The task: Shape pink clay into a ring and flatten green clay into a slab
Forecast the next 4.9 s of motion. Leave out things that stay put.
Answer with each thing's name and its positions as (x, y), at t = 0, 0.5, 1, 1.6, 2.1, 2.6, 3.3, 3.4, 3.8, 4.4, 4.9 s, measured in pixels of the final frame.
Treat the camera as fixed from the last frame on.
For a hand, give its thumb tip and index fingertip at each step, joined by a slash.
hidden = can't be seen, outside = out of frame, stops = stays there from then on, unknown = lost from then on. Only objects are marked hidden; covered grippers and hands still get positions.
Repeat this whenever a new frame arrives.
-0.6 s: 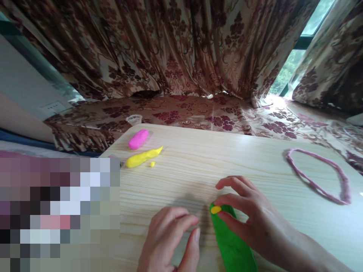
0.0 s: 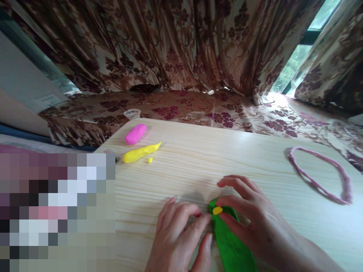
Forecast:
small flattened yellow clay piece: (217, 211) (219, 212) (215, 211) (228, 204) (259, 183) (254, 189) (256, 199) (255, 199) (252, 191) stops
left hand: (200, 233)/(212, 219) (198, 236)/(211, 218) (199, 236)/(211, 218) (207, 218)/(216, 203) (259, 179)/(261, 186) (255, 190)/(252, 200) (253, 196)/(261, 198) (251, 195)/(258, 195) (252, 189)/(261, 198) (247, 189)/(250, 193) (247, 192)/(248, 197)
right hand: (225, 214)/(218, 211) (226, 212)/(220, 213) (226, 211)/(217, 213) (235, 206)/(233, 206) (264, 192)/(262, 186) (257, 200)/(254, 184) (256, 203)/(251, 194) (255, 205)/(250, 192) (258, 203)/(257, 187) (261, 196)/(259, 191) (261, 195)/(260, 197)

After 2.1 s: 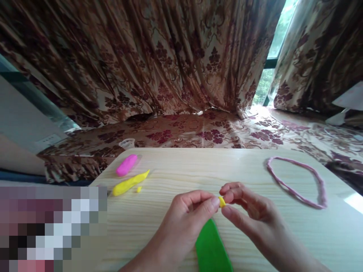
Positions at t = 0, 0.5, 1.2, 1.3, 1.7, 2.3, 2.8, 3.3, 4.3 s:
small flattened yellow clay piece: (222, 202) (221, 208) (222, 217) (222, 218) (219, 210) (220, 208) (221, 209) (219, 209) (222, 213)
left hand: (219, 199)/(226, 204) (220, 208)/(221, 219) (220, 215)/(229, 215) (219, 214)/(227, 213) (218, 208)/(228, 215) (216, 209)/(219, 212) (216, 212)/(219, 216) (216, 210)/(220, 216) (219, 212)/(225, 220)
right hand: (225, 210)/(224, 204) (225, 218)/(218, 203) (224, 222)/(215, 213) (223, 223)/(215, 211) (226, 221)/(220, 205) (228, 214)/(224, 210) (227, 213)/(226, 215) (227, 212)/(225, 216) (225, 220)/(215, 209)

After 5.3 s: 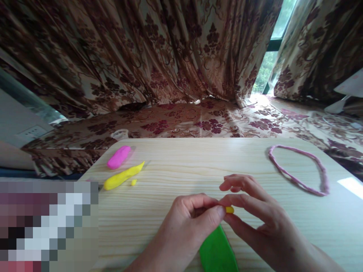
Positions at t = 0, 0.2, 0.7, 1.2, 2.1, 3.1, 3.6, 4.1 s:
small flattened yellow clay piece: (229, 209) (227, 208) (224, 204) (223, 205) (223, 206) (224, 208) (223, 208) (197, 225)
left hand: (224, 208)/(233, 208) (223, 205)/(230, 210) (225, 209)/(227, 207) (222, 205)/(226, 215) (223, 205)/(230, 206) (223, 213)/(225, 218) (221, 208)/(226, 214) (162, 247)/(167, 237)
right hand: (229, 214)/(219, 209) (228, 217)/(219, 204) (231, 210)/(223, 204) (229, 212)/(219, 202) (228, 218)/(217, 201) (232, 206)/(231, 214) (232, 215)/(224, 208) (206, 227)/(199, 226)

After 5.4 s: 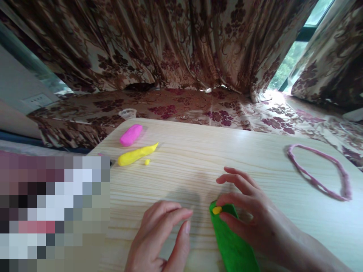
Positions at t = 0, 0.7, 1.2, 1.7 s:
small flattened yellow clay piece: (217, 210) (217, 212) (216, 212) (220, 217)
left hand: (185, 225)/(193, 216) (184, 225)/(193, 215) (181, 227)/(189, 216) (145, 165)/(144, 168)
right hand: (227, 211)/(219, 210) (226, 212)/(218, 213) (229, 211)/(220, 212) (255, 203)/(246, 202)

